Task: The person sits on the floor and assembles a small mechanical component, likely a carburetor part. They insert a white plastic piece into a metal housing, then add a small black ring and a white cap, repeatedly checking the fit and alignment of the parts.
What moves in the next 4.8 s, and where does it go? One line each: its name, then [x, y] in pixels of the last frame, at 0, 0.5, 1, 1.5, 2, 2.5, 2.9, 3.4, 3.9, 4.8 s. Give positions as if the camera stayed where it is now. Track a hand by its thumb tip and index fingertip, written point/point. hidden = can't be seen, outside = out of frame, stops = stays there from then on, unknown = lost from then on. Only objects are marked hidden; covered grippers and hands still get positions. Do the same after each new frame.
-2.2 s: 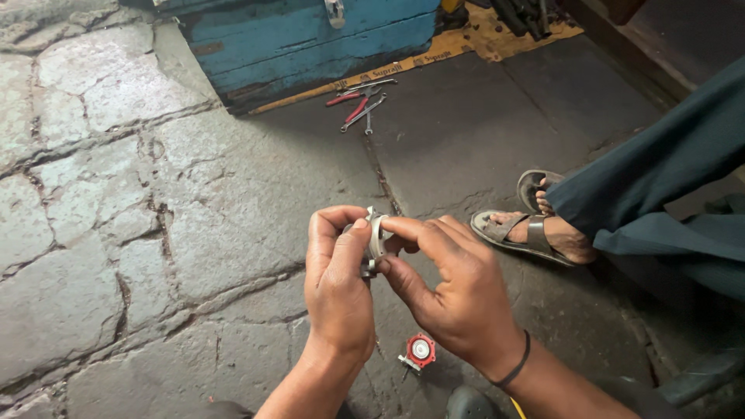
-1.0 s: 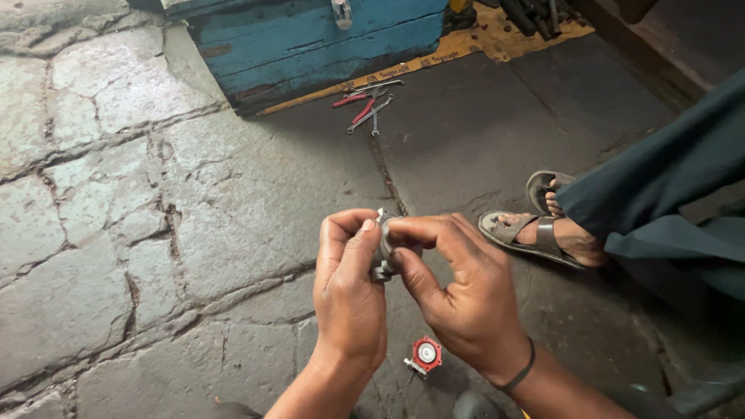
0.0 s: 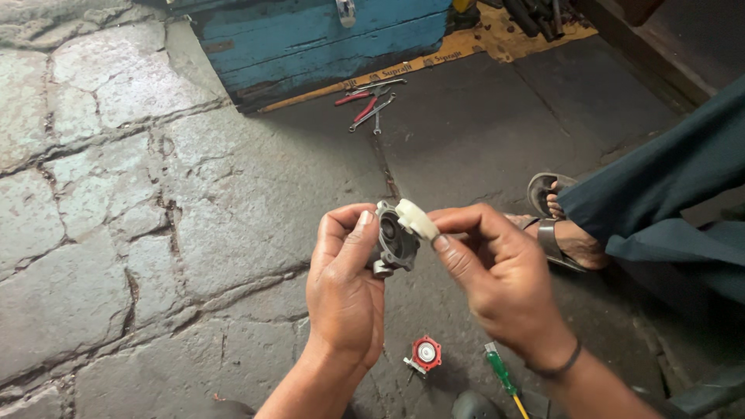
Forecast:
grey metal pump housing: [391, 239] [389, 240] [383, 242] [383, 246] [377, 244] [378, 254] [379, 259] [388, 278] [395, 259] [379, 267]
white plastic valve disc: [417, 220] [398, 231] [390, 236] [390, 242] [384, 239] [383, 248] [385, 255] [391, 285] [418, 271] [482, 254]
left hand: [361, 218]/[371, 212] [360, 218]/[370, 211] [357, 218]/[369, 212] [357, 219]/[369, 217] [355, 220]/[364, 220] [355, 228]/[361, 228] [360, 232]/[363, 233] [374, 253]/[374, 242] [381, 255]/[382, 231] [386, 254]/[374, 233]
right hand: [441, 241]/[432, 227] [418, 250]/[413, 233] [410, 266]/[406, 247] [416, 273]/[406, 259] [403, 268]/[395, 253] [404, 275]/[396, 262] [405, 289]/[391, 272] [429, 272]/[418, 231] [431, 310]/[441, 283] [521, 235]/[481, 232]

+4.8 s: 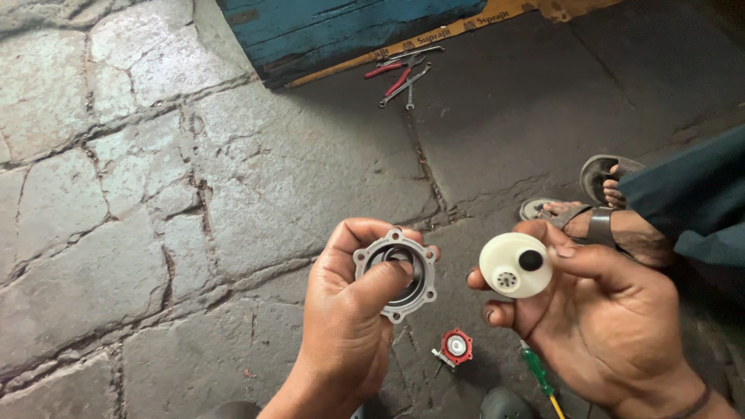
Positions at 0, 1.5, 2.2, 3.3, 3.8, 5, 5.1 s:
grey metal pump housing: [395, 275] [409, 294] [409, 302] hidden hidden [432, 258] [430, 259]
white plastic valve disc: [516, 265] [546, 297] [527, 319] [481, 258] [480, 256] [466, 260] [464, 261]
small black rubber O-ring: hidden [498, 242] [470, 275] [474, 264] [471, 266] [465, 276] [464, 277]
left hand: [403, 260]/[391, 235] [375, 240]/[410, 253] [453, 285]/[454, 289] [468, 301]/[467, 266] [464, 291]/[461, 260] [463, 299]/[458, 266] [464, 301]/[458, 267]
right hand: [567, 247]/[517, 239] [529, 246]/[505, 249] [497, 268]/[478, 275] [507, 246]/[467, 220] [495, 261]/[462, 220] [472, 273]/[448, 220] [476, 270]/[448, 223]

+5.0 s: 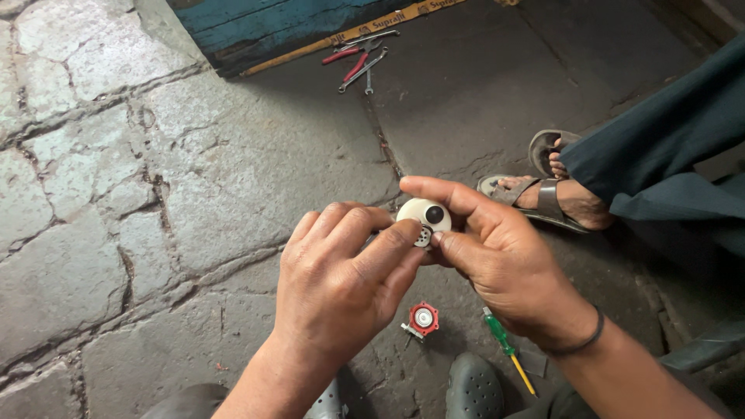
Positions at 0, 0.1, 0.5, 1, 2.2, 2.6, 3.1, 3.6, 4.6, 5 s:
grey metal pump housing: [389, 219] [387, 220] [366, 238] [371, 274] [371, 259] [397, 284] [398, 295] [391, 292] [367, 255] [368, 248]
small black rubber O-ring: [423, 235] [421, 236] [421, 237] [422, 241] [422, 238] [422, 232] [424, 238] [419, 239] [416, 250] [421, 244]
left hand: [421, 255]/[413, 223] [421, 256]/[413, 223] [417, 258]/[412, 224] [410, 258]/[408, 235] [403, 250]/[408, 229] [409, 242]/[410, 225] [416, 240]/[409, 226] [406, 233]/[404, 228] [404, 247]/[386, 230] [405, 242]/[389, 227]
right hand: [429, 233]/[405, 187] [433, 231]/[405, 189] [438, 228]/[410, 194] [436, 229]/[408, 198] [439, 234]/[406, 200] [437, 230]/[406, 206] [431, 233]/[401, 212] [430, 234]/[397, 210] [425, 244]/[392, 218] [431, 244]/[395, 213]

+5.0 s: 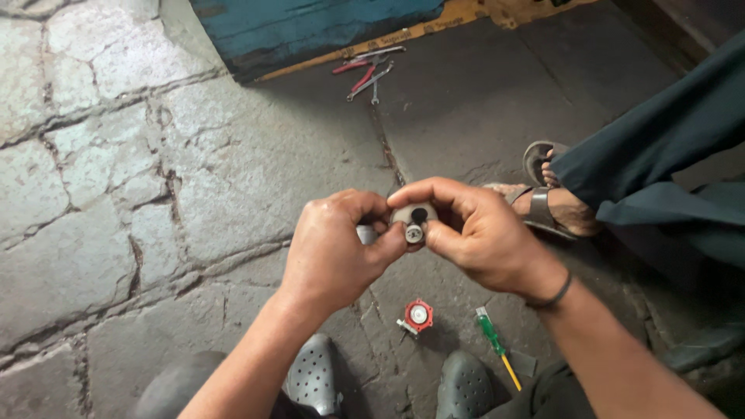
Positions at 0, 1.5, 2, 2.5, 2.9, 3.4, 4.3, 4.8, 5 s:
grey metal pump housing: [367, 234] [259, 243] [253, 286] [276, 251] [338, 257] [385, 247] [418, 222] stops
white plastic valve disc: [414, 221] [405, 231] [414, 236] [413, 219] [466, 268] [446, 255] [448, 225] [445, 227] [443, 228]
small black rubber O-ring: [414, 232] hidden hidden hidden hidden [438, 251] hidden hidden hidden
left hand: [400, 229]/[386, 216] [222, 199]/[253, 207] [212, 252]/[251, 255] [237, 215]/[274, 214] [286, 228]/[335, 216] [351, 219]/[386, 203] [399, 203]/[417, 179] [404, 210]/[421, 185] [404, 208]/[421, 187]
right hand: [423, 232]/[392, 204] [414, 264]/[424, 252] [417, 239]/[410, 225] [424, 221]/[415, 201] [479, 291]/[449, 236] [456, 290]/[443, 223] [440, 256]/[458, 195] [426, 261]/[453, 200] [429, 264]/[450, 204]

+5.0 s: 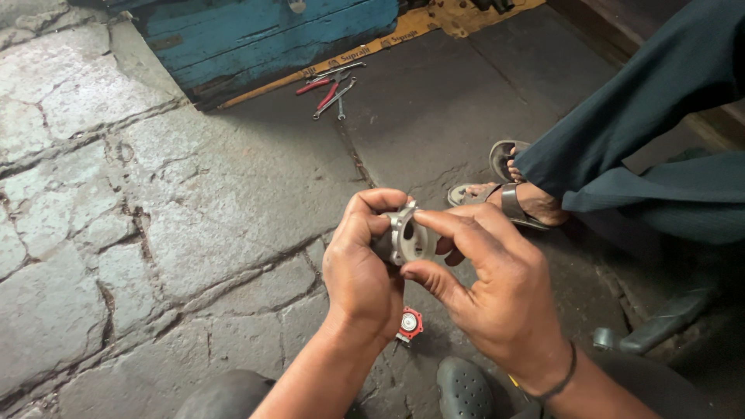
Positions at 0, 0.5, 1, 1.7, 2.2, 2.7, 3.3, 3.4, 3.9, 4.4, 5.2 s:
grey metal pump housing: [396, 236] [404, 238] [406, 241] [412, 247] [397, 240] [394, 236] [405, 232] stops
white plastic valve disc: [416, 237] [416, 239] [418, 243] [420, 252] [484, 235] [456, 216] [419, 226] [420, 224] [415, 225] stops
small black rubber O-ring: hidden hidden hidden hidden [471, 226] [443, 218] hidden hidden hidden hidden hidden
left hand: [379, 222]/[393, 200] [377, 220]/[393, 199] [384, 223]/[398, 203] [388, 224]/[405, 207] [365, 204]/[395, 205] [365, 203]/[389, 204] [380, 201]/[399, 202] [378, 201]/[397, 202] [377, 207]/[403, 206] [376, 206]/[399, 206] [381, 207]/[406, 210]
right hand: [407, 273]/[420, 214] [414, 280]/[423, 238] [413, 287]/[425, 264] [437, 245]/[440, 220] [478, 239]/[475, 216] [492, 221]/[461, 209] [438, 239]/[433, 224] [434, 235]/[429, 221] [431, 235]/[427, 224] [429, 241]/[419, 226] [445, 258]/[418, 236]

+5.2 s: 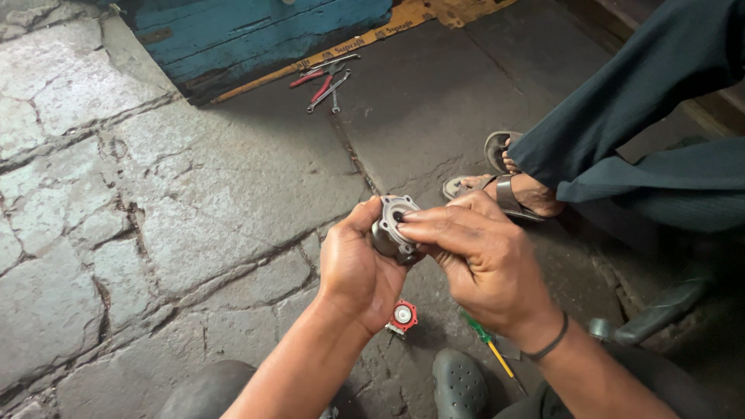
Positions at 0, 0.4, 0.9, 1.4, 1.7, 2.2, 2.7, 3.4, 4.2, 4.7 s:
grey metal pump housing: [396, 228] [390, 229] [396, 231] [391, 224] [386, 214] [402, 213] [407, 204] [420, 204] [420, 220] [408, 213]
white plastic valve disc: [402, 220] [395, 221] [391, 217] [388, 214] [386, 213] [404, 213] [407, 205] [420, 204] [421, 221] [409, 213]
left hand: [372, 199]/[396, 201] [363, 198]/[387, 200] [388, 200]/[394, 202] [384, 199]/[403, 195] [371, 187]/[397, 181] [391, 186]/[415, 179] [391, 193]/[413, 170] [407, 212]/[412, 169] [421, 205]/[429, 187] [394, 189]/[415, 185]
right hand: [434, 249]/[405, 227] [426, 259]/[397, 227] [393, 269]/[393, 220] [401, 261]/[391, 224] [457, 201]/[437, 202] [425, 210]/[399, 193] [434, 202]/[412, 180] [446, 197]/[420, 178] [437, 193]/[417, 184] [426, 217]/[406, 185]

